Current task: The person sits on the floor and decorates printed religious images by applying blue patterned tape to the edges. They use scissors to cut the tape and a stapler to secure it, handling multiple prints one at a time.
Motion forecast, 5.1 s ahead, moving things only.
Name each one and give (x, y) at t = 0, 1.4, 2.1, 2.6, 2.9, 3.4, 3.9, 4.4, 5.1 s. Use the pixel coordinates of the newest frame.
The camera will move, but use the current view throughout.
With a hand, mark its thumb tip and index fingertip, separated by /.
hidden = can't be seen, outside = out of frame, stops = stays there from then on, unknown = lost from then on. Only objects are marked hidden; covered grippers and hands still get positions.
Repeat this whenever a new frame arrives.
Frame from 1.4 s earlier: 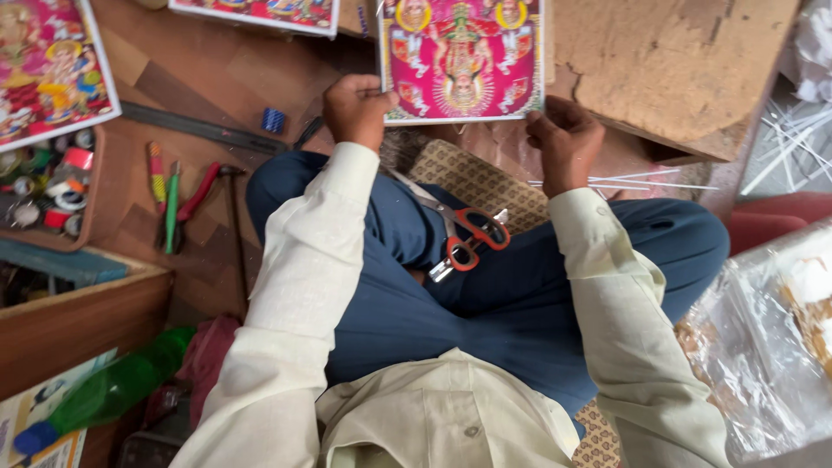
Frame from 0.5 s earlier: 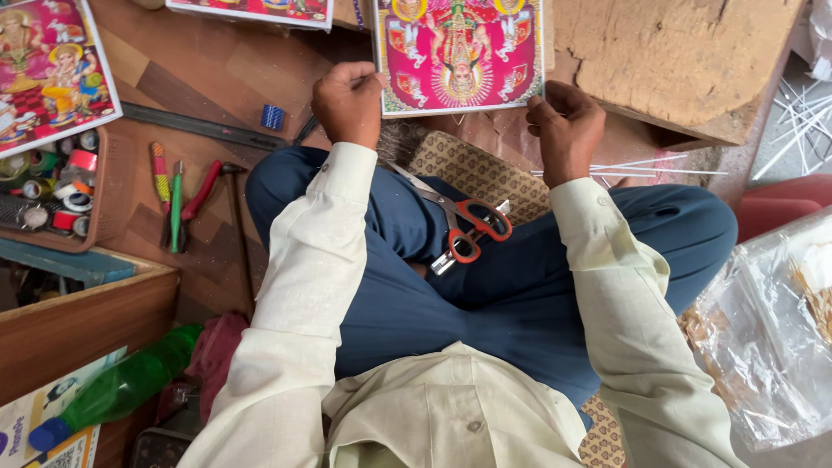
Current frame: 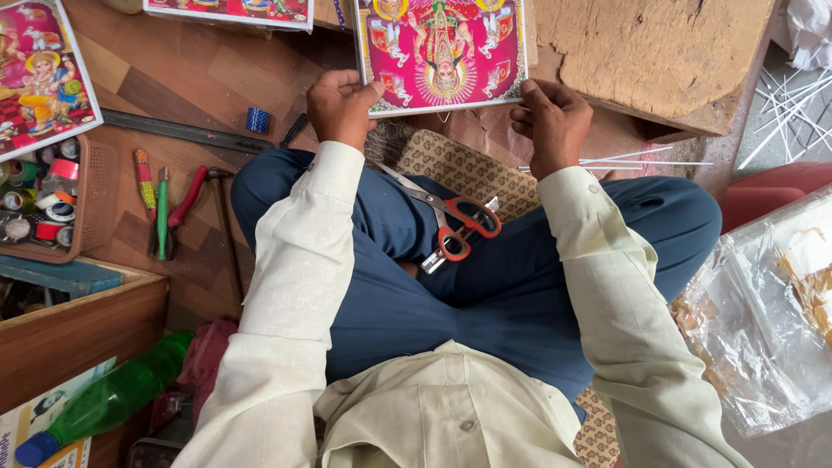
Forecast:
pink deity print on board: (442, 36) (411, 55) (417, 5) (491, 5) (461, 68) (457, 125) (461, 131) (460, 134) (450, 127)
orange-handled scissors: (442, 211) (445, 212) (448, 213) (446, 265) (614, 264) (585, 219) (581, 233) (569, 230) (549, 225)
left hand: (377, 86)/(362, 77) (438, 93)/(439, 84) (419, 77)/(422, 61) (350, 62)/(359, 51) (348, 83)/(361, 89) (355, 141)/(362, 157) (355, 146)/(367, 157) (358, 150)/(372, 158) (363, 148)/(375, 159)
right hand: (529, 85)/(526, 86) (450, 218)/(462, 189) (460, 239)/(455, 198) (467, 264)/(442, 279) (558, 278)/(621, 203) (600, 242)/(610, 158) (580, 243)/(598, 177) (577, 229)/(580, 171) (566, 224)/(566, 162)

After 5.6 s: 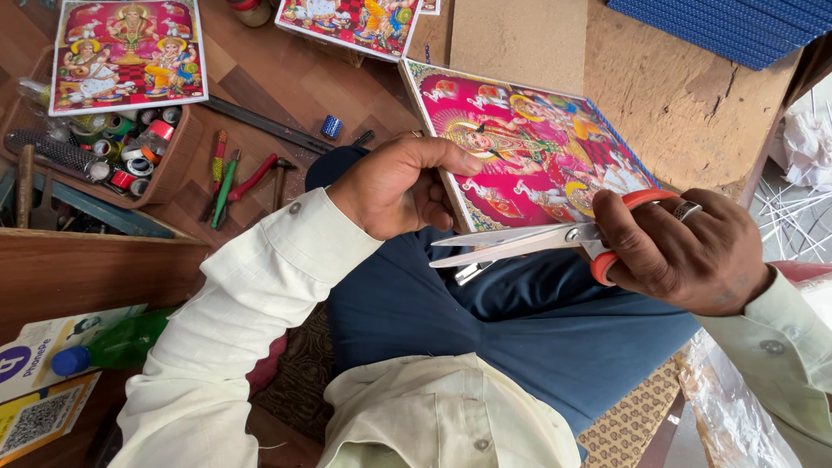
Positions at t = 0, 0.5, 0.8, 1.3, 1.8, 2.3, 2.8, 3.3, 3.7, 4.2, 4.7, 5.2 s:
pink deity print on board: (533, 149) (497, 104) (492, 66) (512, 65) (514, 76) (520, 58) (520, 78) stops
orange-handled scissors: (582, 235) (755, 181) (736, 182) (696, 145) stops
blue dotted tape roll: (331, 127) (331, 127) (331, 127) (331, 127) (331, 127) (331, 127) (331, 127) (329, 117) (437, 84) (521, 147) (525, 159) (526, 156)
left hand: (464, 157)/(471, 169) (436, 147)/(450, 138) (466, 138)/(469, 123) (511, 137)/(510, 133) (442, 126)/(437, 133) (456, 123)/(455, 122) (390, 85)/(373, 54) (334, 126)/(335, 100) (426, 118)/(433, 65) (511, 169)/(520, 131) (513, 173)/(531, 138) (517, 168)/(531, 135)
right hand: (590, 246)/(598, 191) (675, 202)/(749, 166) (691, 192)/(736, 197) (663, 166)/(700, 157) (562, 157)/(553, 164) (585, 146)/(578, 143) (589, 152)/(585, 148) (580, 157)/(583, 152) (549, 156)/(559, 141) (551, 159)/(542, 144) (543, 163)/(538, 157) (545, 160)/(547, 149)

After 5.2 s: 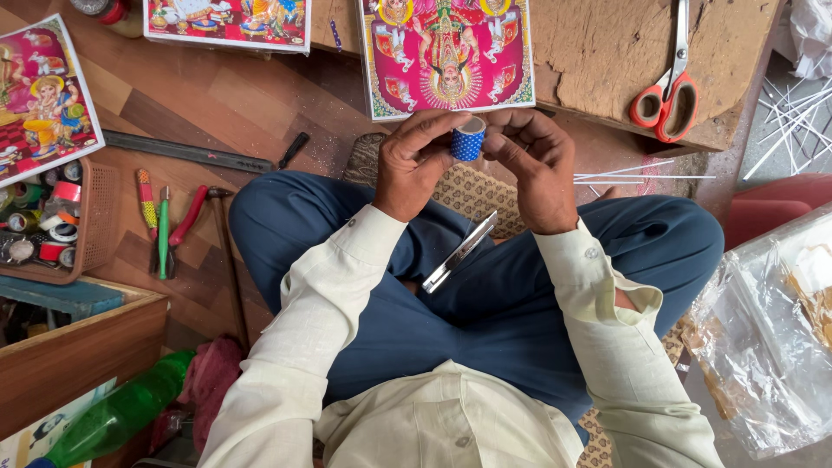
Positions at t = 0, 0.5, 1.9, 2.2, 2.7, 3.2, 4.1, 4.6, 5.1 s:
blue dotted tape roll: (467, 140) (468, 144) (470, 153) (447, 149) (451, 147) (466, 150) (346, 147) (345, 138) (349, 135)
left hand: (462, 153)/(466, 115) (461, 157)/(467, 118) (477, 175)/(465, 148) (473, 159)/(449, 151) (477, 170)/(476, 132) (487, 170)/(469, 164) (377, 147)/(351, 150) (375, 131)/(362, 126) (373, 125)/(370, 124)
right hand: (491, 139)/(492, 123) (491, 143)/(493, 130) (494, 158)/(502, 150) (495, 155)/(501, 146) (497, 140)/(495, 119) (495, 140)/(496, 138) (530, 121)/(525, 130) (536, 112)/(529, 123) (532, 107)/(526, 117)

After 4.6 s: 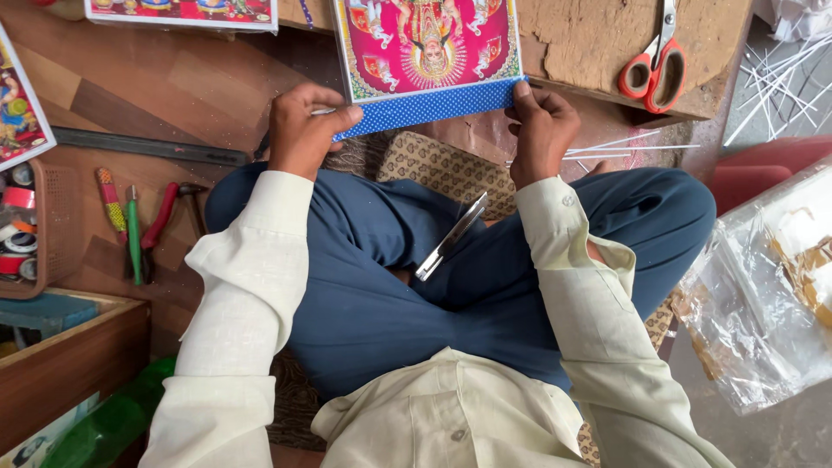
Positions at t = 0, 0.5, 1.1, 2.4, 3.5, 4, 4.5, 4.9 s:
pink deity print on board: (426, 32) (426, 32) (426, 32) (426, 32) (418, 50) (430, 37) (436, 32) (425, 33)
orange-handled scissors: (662, 45) (662, 45) (662, 45) (662, 45) (662, 45) (662, 45) (662, 45) (667, 28)
blue dotted tape roll: (325, 121) (328, 118) (334, 117) (336, 112) (341, 111) (384, 117) (391, 121) hidden
left hand: (356, 112)/(342, 107) (354, 105)/(350, 105) (357, 106)/(350, 103) (357, 97)/(348, 99) (361, 96)/(356, 99) (395, 94)/(394, 98) (401, 99)/(404, 101) (402, 97)/(404, 102)
right hand: (522, 84)/(515, 96) (519, 79)/(512, 90) (521, 77)/(517, 88) (522, 76)/(517, 87) (524, 63)/(526, 63) (458, 101)/(450, 76) (544, 98)/(539, 47) (632, 53)/(644, 34)

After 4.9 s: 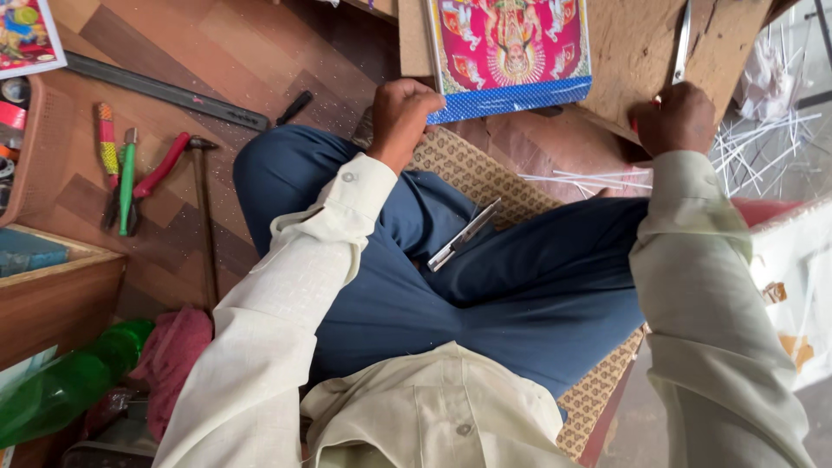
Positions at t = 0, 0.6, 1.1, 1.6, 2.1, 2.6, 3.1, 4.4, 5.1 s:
pink deity print on board: (510, 36) (511, 34) (508, 35) (510, 44) (510, 54) (511, 59) (510, 60) (509, 5) (613, 109)
orange-handled scissors: (677, 85) (665, 89) (645, 84) (608, 135) (457, 193) (455, 188) (456, 208) (466, 238) (466, 238)
blue dotted tape roll: hidden hidden hidden (422, 124) (419, 124) (420, 125) (423, 120) hidden (320, 75)
left hand: (440, 97)/(439, 101) (442, 92)/(447, 69) (434, 98)/(446, 66) (432, 99)/(448, 69) (428, 97)/(444, 71) (428, 98)/(444, 70) (428, 100)/(444, 70) (329, 52)/outside (504, 92)/(487, 58)
right hand: (642, 100)/(654, 87) (651, 105)/(661, 101) (623, 84)/(655, 89) (617, 153)/(596, 157) (464, 199)/(451, 212) (454, 202)/(442, 192) (449, 227)/(450, 205) (479, 84)/(484, 79) (715, 149)/(739, 128)

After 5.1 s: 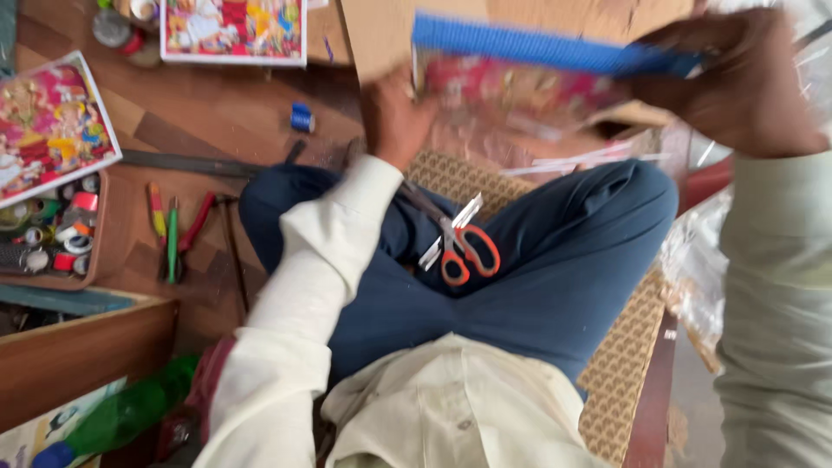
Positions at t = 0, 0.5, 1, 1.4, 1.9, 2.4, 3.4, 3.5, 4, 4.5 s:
pink deity print on board: (533, 81) (523, 108) (515, 110) (502, 108) (510, 112) (517, 118) (518, 103) (518, 101) (521, 115) (525, 112)
silver utility knife: (450, 233) (450, 233) (450, 233) (450, 233) (450, 233) (450, 233) (460, 224) (478, 209) (584, 185) (574, 184)
left hand: (448, 95)/(428, 71) (457, 77)/(453, 72) (458, 65)/(454, 73) (460, 69)/(456, 78) (457, 67)/(444, 75) (440, 76)/(449, 87) (458, 48)/(458, 65) (458, 47)/(458, 64) (450, 76)/(454, 88) (447, 88)/(450, 101)
right hand: (618, 87)/(631, 63) (590, 111)/(598, 99) (600, 90)/(604, 87) (529, 93)/(544, 68) (536, 86)/(543, 84) (529, 139)/(536, 119) (481, 214)/(483, 216) (504, 204)/(507, 205) (575, 166)/(587, 152) (564, 165)/(575, 144)

